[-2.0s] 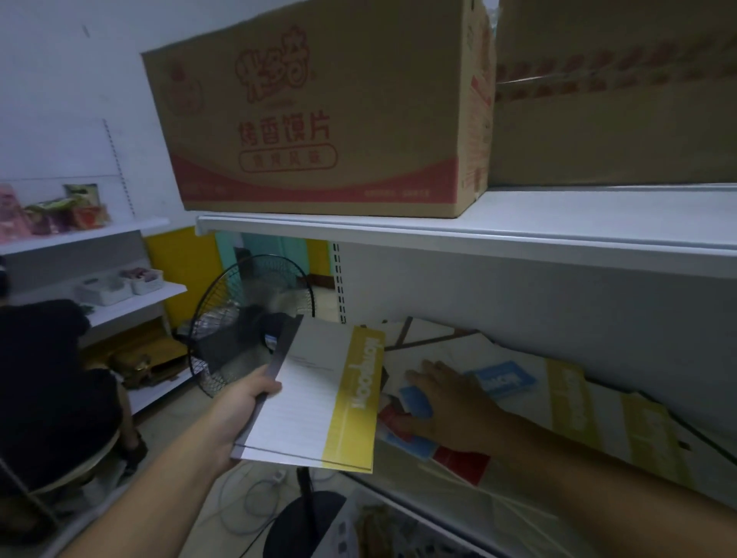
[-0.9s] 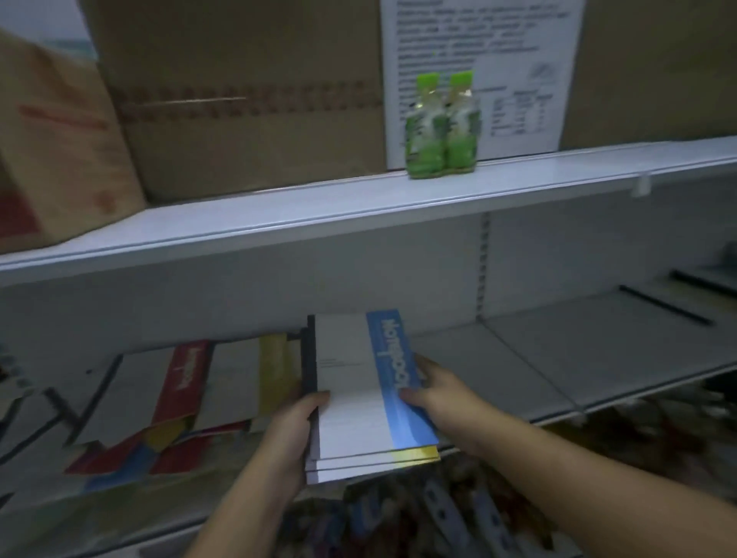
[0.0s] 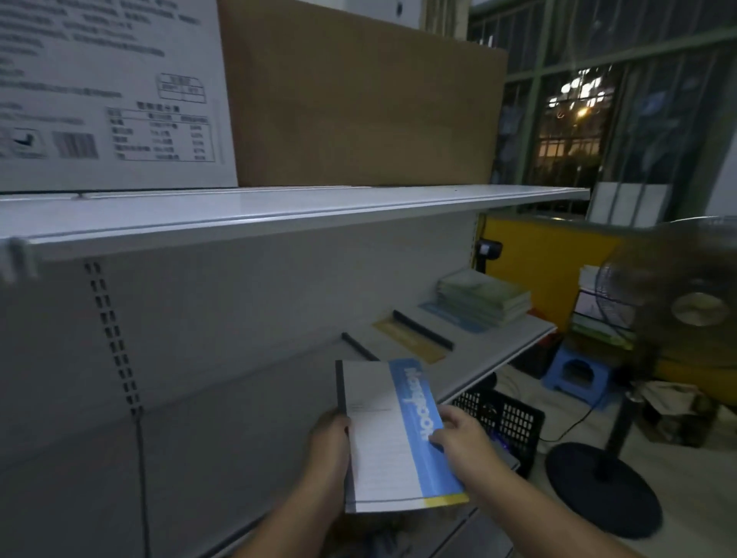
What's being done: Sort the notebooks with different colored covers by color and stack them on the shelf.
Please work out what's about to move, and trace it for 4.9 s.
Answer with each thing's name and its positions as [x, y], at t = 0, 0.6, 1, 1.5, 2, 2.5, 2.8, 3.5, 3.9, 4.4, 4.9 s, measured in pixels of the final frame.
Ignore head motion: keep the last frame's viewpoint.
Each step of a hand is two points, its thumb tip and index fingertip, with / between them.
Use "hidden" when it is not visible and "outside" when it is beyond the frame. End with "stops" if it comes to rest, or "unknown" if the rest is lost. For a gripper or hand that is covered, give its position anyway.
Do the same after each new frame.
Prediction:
white notebook with blue stripe: [395, 433] [402, 354] [394, 350] [389, 350] [393, 346] hidden hidden hidden hidden hidden hidden
left hand: [345, 424]/[362, 422] [417, 372]/[393, 348] [418, 369]/[386, 348] [413, 370]/[377, 350] [409, 365]/[381, 349] outside outside unknown
right hand: [431, 442]/[420, 419] [435, 340]/[426, 328] [423, 342]/[414, 330] [421, 347]/[407, 339] [426, 348]/[412, 345] [254, 434]/[218, 414] outside unknown

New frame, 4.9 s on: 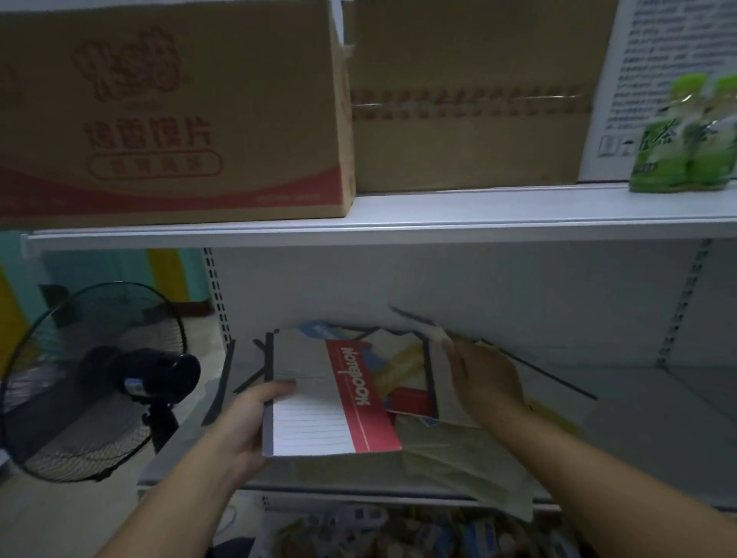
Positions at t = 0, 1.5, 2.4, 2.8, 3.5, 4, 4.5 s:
white notebook with yellow stripe: hidden [693, 476] outside outside outside outside outside
left hand: [301, 383]/[313, 391] [663, 447]/[655, 456] outside outside outside outside outside
right hand: [445, 335]/[439, 329] outside outside outside outside outside outside

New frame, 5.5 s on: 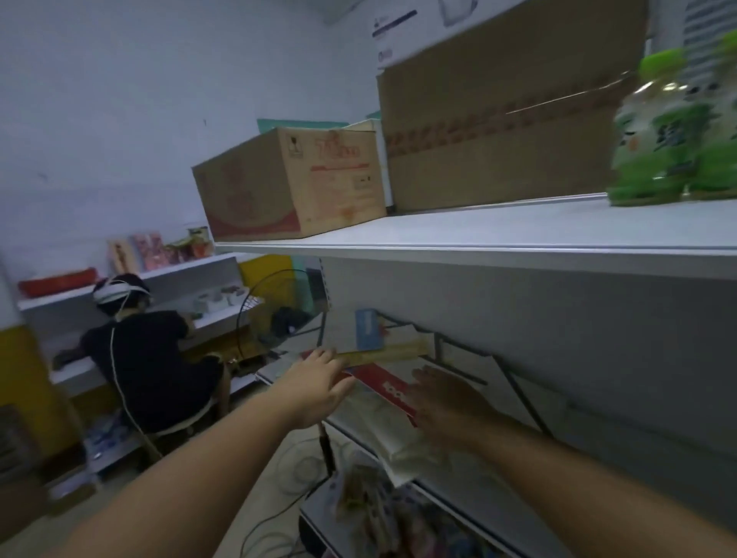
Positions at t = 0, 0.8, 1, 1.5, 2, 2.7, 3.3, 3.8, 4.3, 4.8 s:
white notebook with blue stripe: [355, 329] [307, 321] [301, 312] [304, 328] [310, 333] [250, 353] [250, 354] [361, 444] outside hidden
white notebook with red stripe: [409, 385] [409, 385] [409, 385] [404, 381] [428, 329] [271, 325] [272, 328] hidden hidden hidden
white notebook with red stripe: hidden hidden [316, 337] hidden hidden [328, 338] [344, 324] [434, 399] outside hidden
left hand: [358, 374]/[352, 354] [299, 318]/[307, 318] [308, 315]/[320, 334] [314, 332]/[320, 324] [317, 329]/[320, 333] [263, 326]/[269, 321] [266, 329]/[271, 322] [417, 374]/[433, 382] outside unknown
right hand: [409, 407]/[402, 373] [335, 348]/[336, 362] [340, 328]/[342, 335] [370, 389]/[384, 369] [427, 337]/[415, 325] [326, 358]/[346, 344] [358, 335]/[362, 338] [416, 458]/[449, 451] unknown

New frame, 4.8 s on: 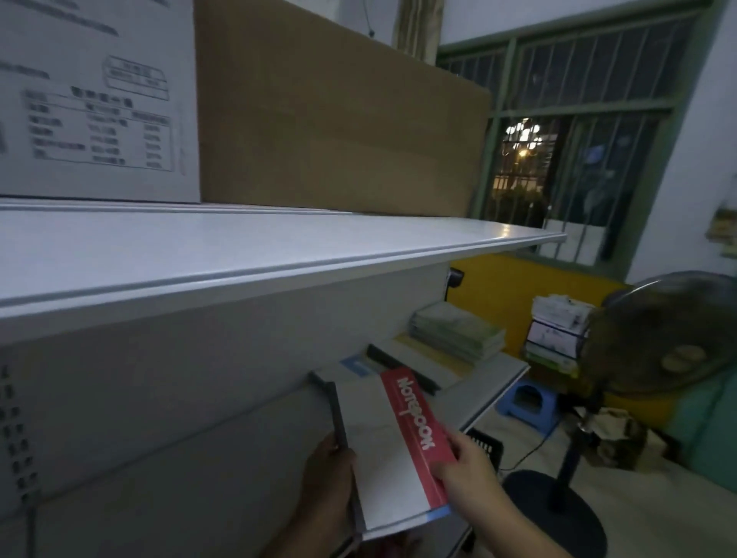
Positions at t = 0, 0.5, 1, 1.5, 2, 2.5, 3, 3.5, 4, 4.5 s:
white notebook with red stripe: [391, 449] [381, 384] [376, 386] [370, 390] [363, 379] stops
left hand: [354, 463]/[368, 442] [357, 394]/[362, 387] [355, 394]/[346, 376] [348, 399]/[339, 383] [324, 406]/[305, 397] unknown
right hand: [420, 448]/[413, 435] [407, 375]/[396, 367] [393, 377]/[383, 369] [394, 410]/[388, 397] [393, 383]/[381, 367] outside unknown

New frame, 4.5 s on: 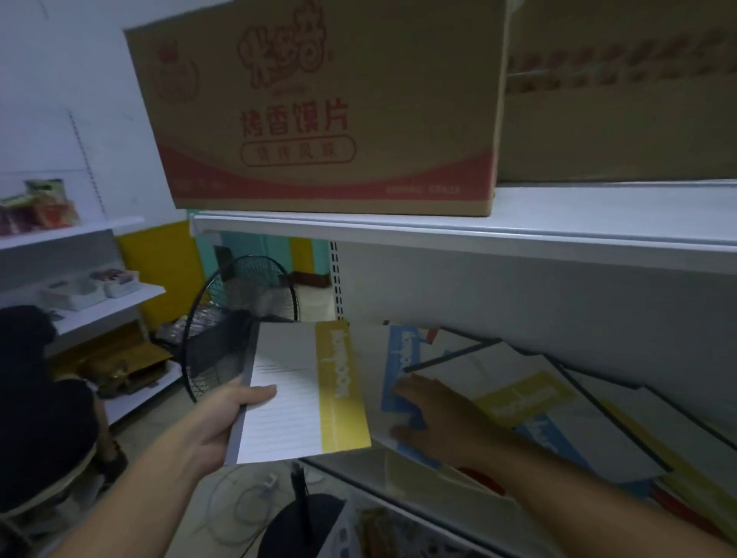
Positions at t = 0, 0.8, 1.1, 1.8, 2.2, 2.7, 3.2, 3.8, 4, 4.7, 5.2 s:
white notebook with yellow stripe: [299, 391] [282, 425] [306, 428] [348, 470] hidden hidden hidden hidden hidden hidden hidden
white notebook with blue stripe: [386, 362] [370, 337] [291, 399] [346, 421] hidden hidden hidden hidden hidden hidden hidden
white notebook with yellow stripe: [489, 385] [489, 385] [489, 385] [515, 350] [560, 474] outside hidden hidden hidden hidden hidden
left hand: [278, 391]/[288, 378] [258, 420]/[282, 392] [283, 358]/[300, 380] [332, 388]/[338, 395] [526, 425]/[527, 425] outside unknown
right hand: [391, 421]/[392, 382] [419, 336]/[426, 365] [359, 411]/[360, 414] [537, 349]/[535, 370] outside unknown

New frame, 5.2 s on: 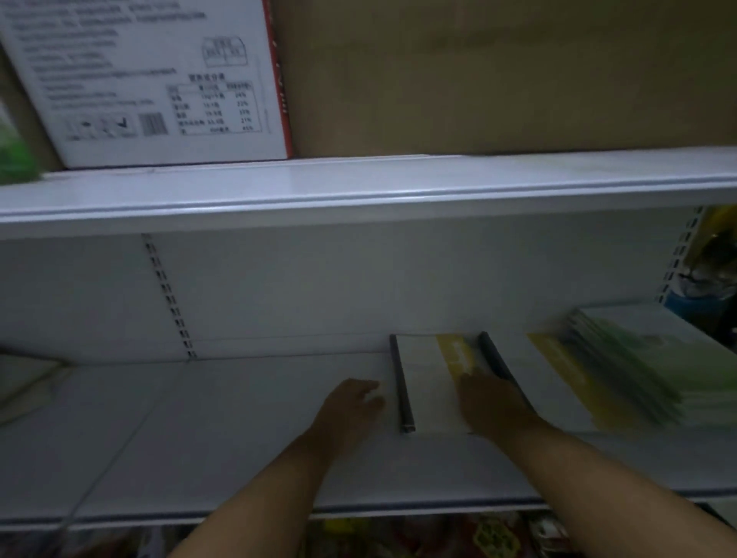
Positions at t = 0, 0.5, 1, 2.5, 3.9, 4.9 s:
left hand: [389, 397]/[381, 385] outside outside outside outside outside
right hand: [468, 386]/[465, 382] [23, 470]/[15, 417] outside outside outside outside

